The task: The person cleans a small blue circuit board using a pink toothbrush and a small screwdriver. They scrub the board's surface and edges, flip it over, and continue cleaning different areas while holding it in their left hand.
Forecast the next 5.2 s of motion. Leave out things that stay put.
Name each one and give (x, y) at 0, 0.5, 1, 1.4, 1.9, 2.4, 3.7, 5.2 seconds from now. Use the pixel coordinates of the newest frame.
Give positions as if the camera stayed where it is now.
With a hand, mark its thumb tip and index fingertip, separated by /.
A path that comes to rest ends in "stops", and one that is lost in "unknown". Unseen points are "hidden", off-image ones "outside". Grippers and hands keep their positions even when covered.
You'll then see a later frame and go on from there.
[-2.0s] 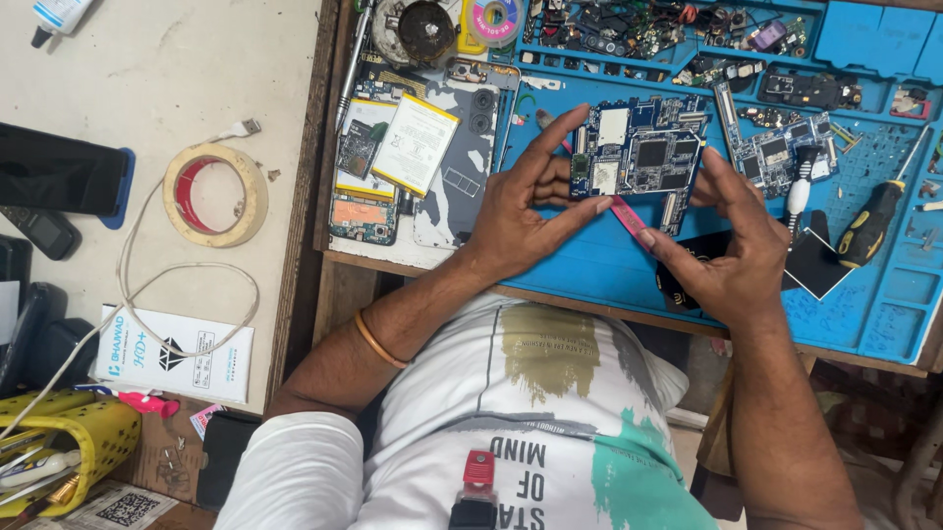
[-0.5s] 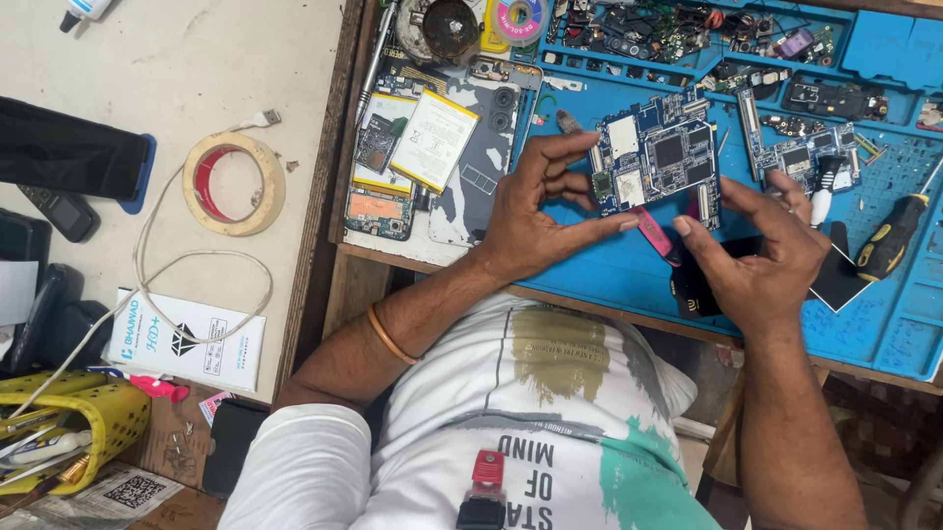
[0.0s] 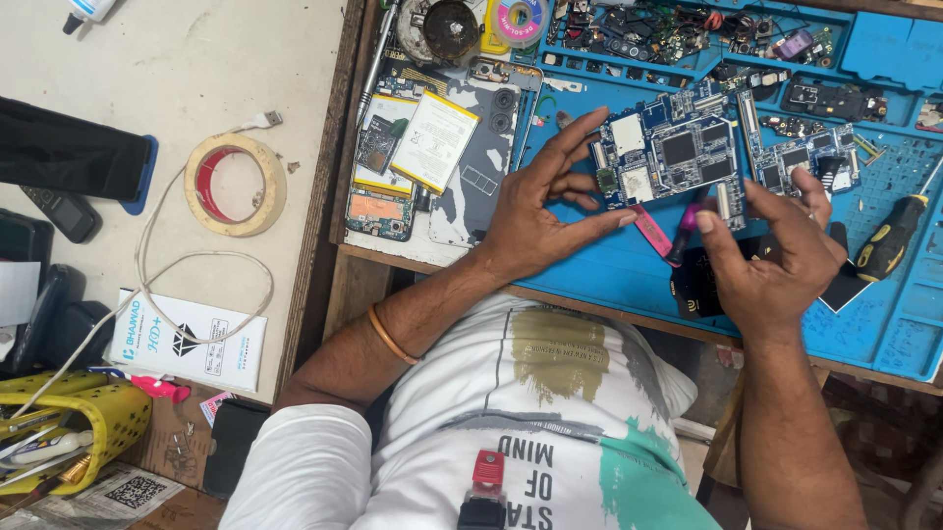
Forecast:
small blue circuit board: (670, 150) (680, 151) (668, 164) (669, 175) (682, 187) (675, 202) (634, 201) (640, 174)
small magenta and black screwdriver: (688, 218) (688, 218) (688, 218) (688, 218) (688, 218) (688, 218) (688, 218) (733, 282)
left hand: (623, 222)/(597, 113) (625, 235)/(602, 129) (625, 249)/(599, 141) (620, 231)/(600, 136) (625, 245)/(625, 137) (629, 246)/(632, 138) (641, 250)/(621, 145) (623, 212)/(615, 187)
right hand: (705, 214)/(740, 192) (720, 199)/(755, 173) (725, 204)/(746, 187) (713, 238)/(743, 205) (720, 235)/(754, 218) (699, 259)/(735, 243) (690, 214)/(715, 187) (698, 262)/(708, 248)

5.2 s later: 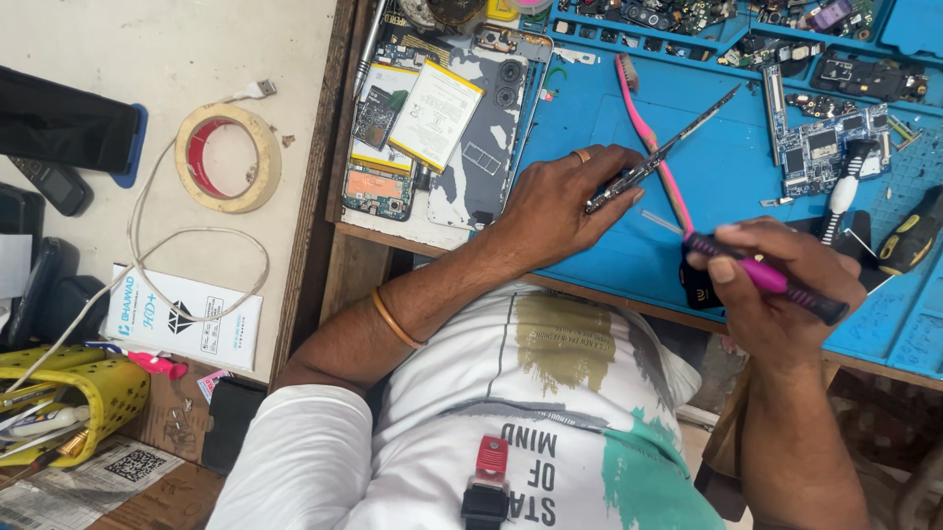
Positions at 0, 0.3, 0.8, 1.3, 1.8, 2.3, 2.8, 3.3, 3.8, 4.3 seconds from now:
small blue circuit board: (659, 155) (663, 156) (667, 161) (663, 161) (663, 207) (635, 160) (613, 146) (606, 146) stops
small magenta and black screwdriver: (756, 272) (740, 260) (765, 237) (791, 224) (849, 224) (693, 275) (746, 261) (718, 259) (684, 260) (643, 197)
left hand: (639, 195)/(631, 167) (639, 197)/(625, 180) (641, 196)/(636, 175) (636, 198)/(636, 178) (626, 235)/(630, 217) (603, 168)/(614, 135) (589, 139)/(602, 83) (610, 162)/(601, 84) (611, 162)/(614, 95) (622, 158)/(618, 88)
right hand: (717, 250)/(729, 235) (702, 236)/(706, 216) (724, 206)/(722, 201) (765, 193)/(761, 193) (822, 211)/(840, 190) (651, 255)/(665, 243) (693, 260)/(726, 223) (706, 256)/(723, 223) (671, 242)/(668, 217) (662, 237)/(654, 215)

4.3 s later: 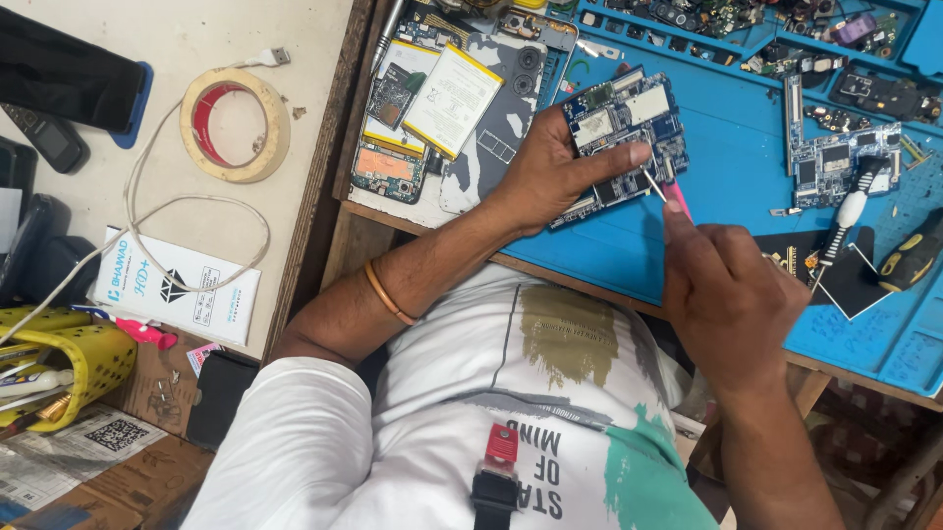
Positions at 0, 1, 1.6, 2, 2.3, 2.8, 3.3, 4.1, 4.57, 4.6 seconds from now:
small blue circuit board: (625, 141) (618, 129) stops
small magenta and black screwdriver: (660, 196) (655, 179) (652, 181) (651, 176) (653, 171) (662, 185) (655, 177) stops
left hand: (640, 158)/(638, 91) (636, 145)/(637, 126) (634, 141)/(636, 128) stops
right hand: (674, 236)/(669, 214) (668, 223)/(664, 197) (662, 218)/(660, 193) (663, 216)/(656, 187) (663, 215)/(657, 189) (674, 224)/(671, 204) (667, 217)/(664, 199) (665, 213)/(663, 191) (663, 204)/(665, 192) (665, 205)/(666, 194)

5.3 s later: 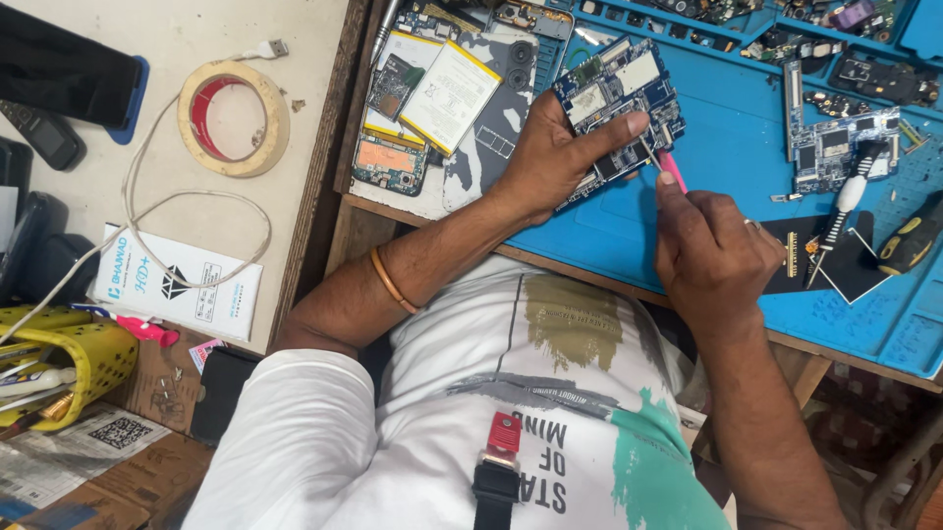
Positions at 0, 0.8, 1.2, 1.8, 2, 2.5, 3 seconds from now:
small magenta and black screwdriver: (657, 166) (655, 162) (653, 166) (658, 171) (656, 170) (653, 167) (705, 234)
left hand: (638, 125)/(641, 113) (636, 123)/(638, 113) (633, 119)/(634, 110) (640, 129)/(645, 114) (638, 130)/(641, 117) (636, 120)/(638, 113) (617, 97)/(632, 102)
right hand: (666, 202)/(664, 187) (661, 197)/(658, 175) (662, 198)/(659, 175) (669, 208)/(668, 193) (665, 204)/(662, 182) (662, 200)/(658, 179) (687, 200)/(691, 187)

